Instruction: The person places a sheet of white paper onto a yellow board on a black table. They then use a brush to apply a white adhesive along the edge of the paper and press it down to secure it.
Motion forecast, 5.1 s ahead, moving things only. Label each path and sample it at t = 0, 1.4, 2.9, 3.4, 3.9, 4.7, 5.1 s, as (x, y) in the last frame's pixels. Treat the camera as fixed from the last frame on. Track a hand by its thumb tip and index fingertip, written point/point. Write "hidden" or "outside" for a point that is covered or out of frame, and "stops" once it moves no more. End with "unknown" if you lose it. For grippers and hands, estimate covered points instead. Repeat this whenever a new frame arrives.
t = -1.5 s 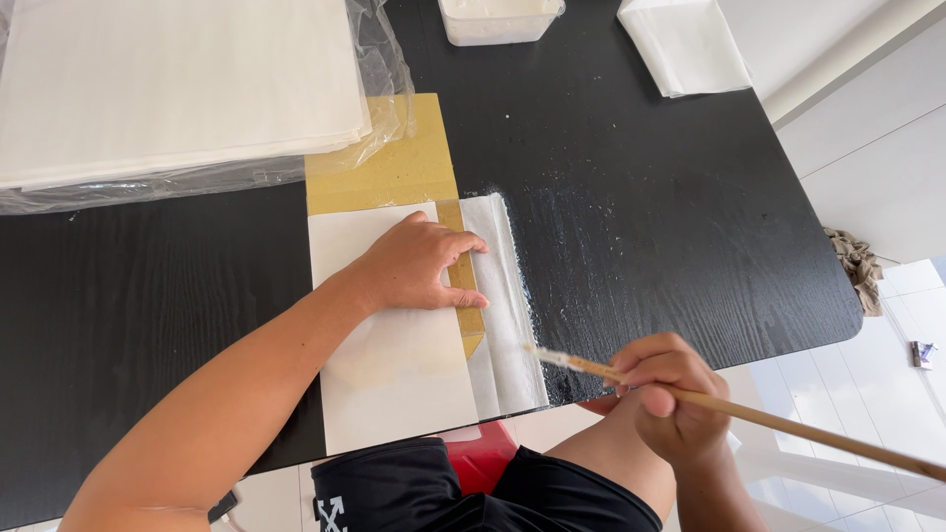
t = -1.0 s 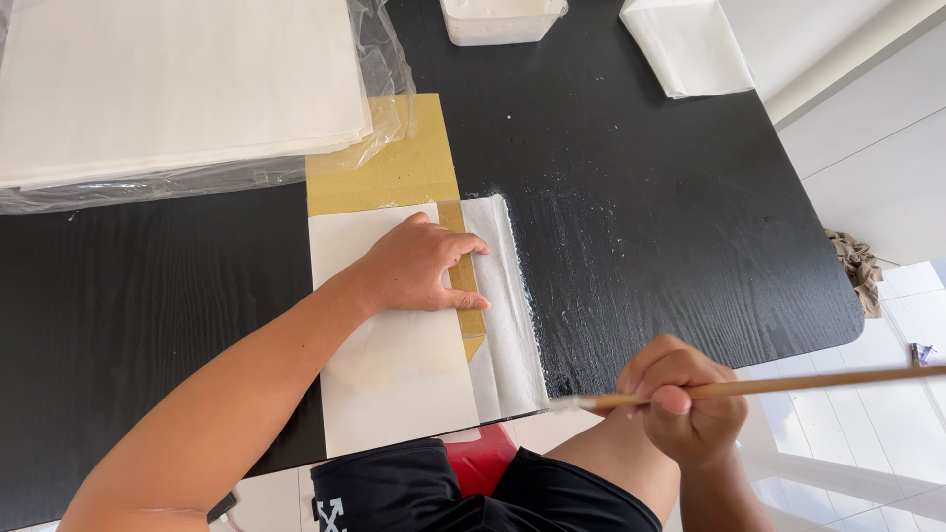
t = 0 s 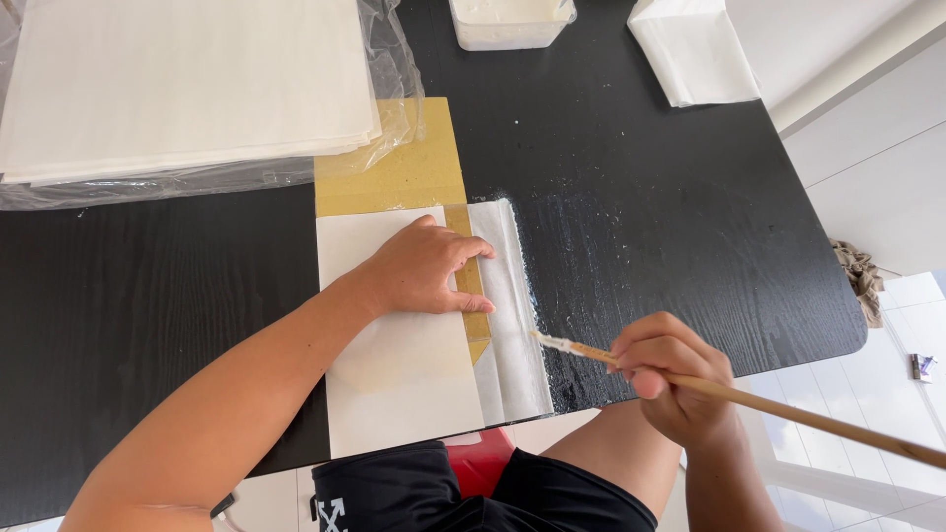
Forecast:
wooden-handled glue brush: (746, 399) (641, 198) (657, 241) (680, 297) (708, 359) (763, 376) (756, 395)
left hand: (492, 312)/(489, 261) (487, 311)/(458, 288) (484, 305)/(455, 287) (489, 305)/(458, 288) (489, 308)/(450, 282) stops
right hand: (644, 382)/(620, 368) (574, 217)/(572, 243) (566, 243)/(569, 252) (593, 316)/(587, 324) (642, 383)/(622, 386) (706, 369)/(674, 361) (665, 372)/(659, 366)

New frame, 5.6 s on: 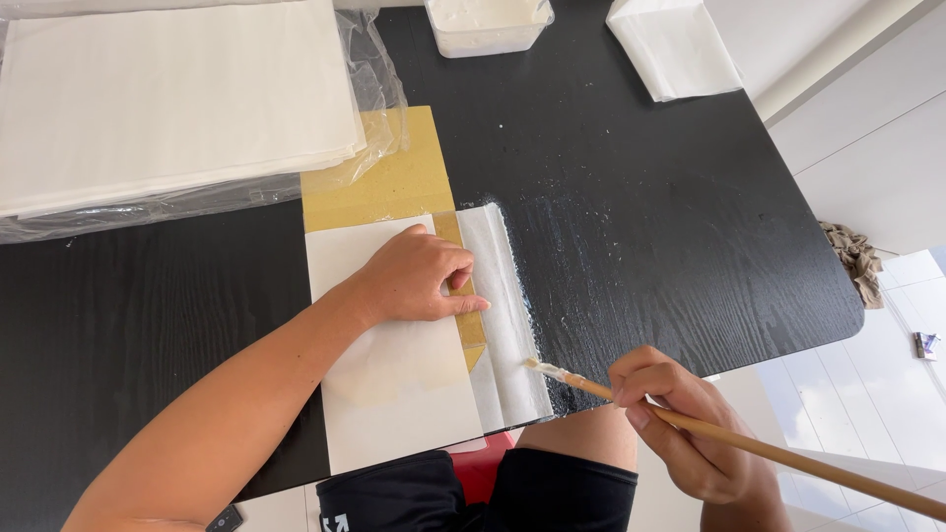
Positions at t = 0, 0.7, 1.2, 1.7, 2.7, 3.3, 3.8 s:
wooden-handled glue brush: (743, 443) (768, 421) (753, 420) (739, 416) outside (589, 5) (555, 21)
right hand: (640, 403)/(620, 408) (676, 399)/(663, 410) (648, 411)/(629, 420) (637, 404)/(620, 409) outside (580, 10)/outside (541, 22)/(541, 11)

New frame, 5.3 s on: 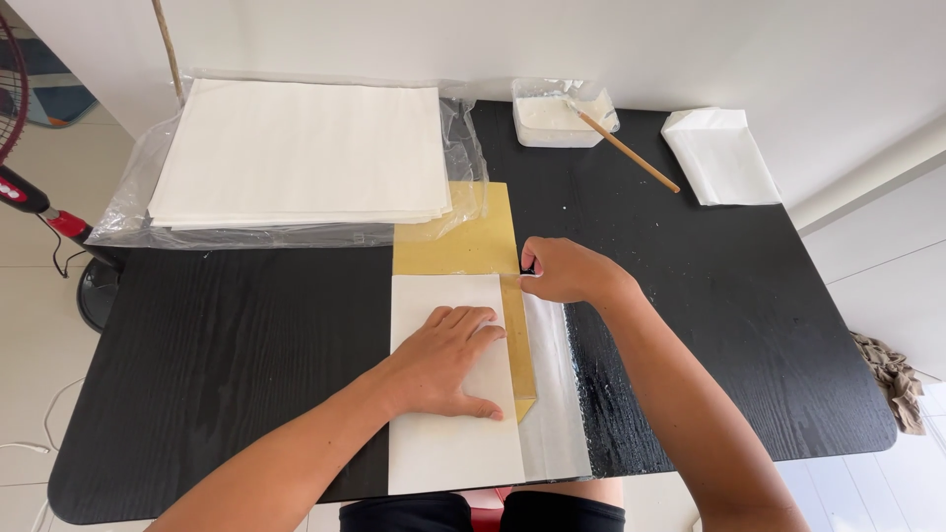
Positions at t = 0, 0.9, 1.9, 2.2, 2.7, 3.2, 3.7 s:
left hand: (505, 421)/(501, 340) (494, 409)/(490, 332) (493, 410)/(492, 326) (494, 411)/(493, 322) (497, 412)/(494, 311) (500, 412)/(474, 307) (480, 369)/(447, 277)
right hand: (522, 284)/(527, 269) (512, 285)/(533, 279) (516, 294)/(541, 277) (521, 315)/(564, 264) (540, 332)/(575, 280) (567, 316)/(553, 311) (622, 320)/(552, 311)

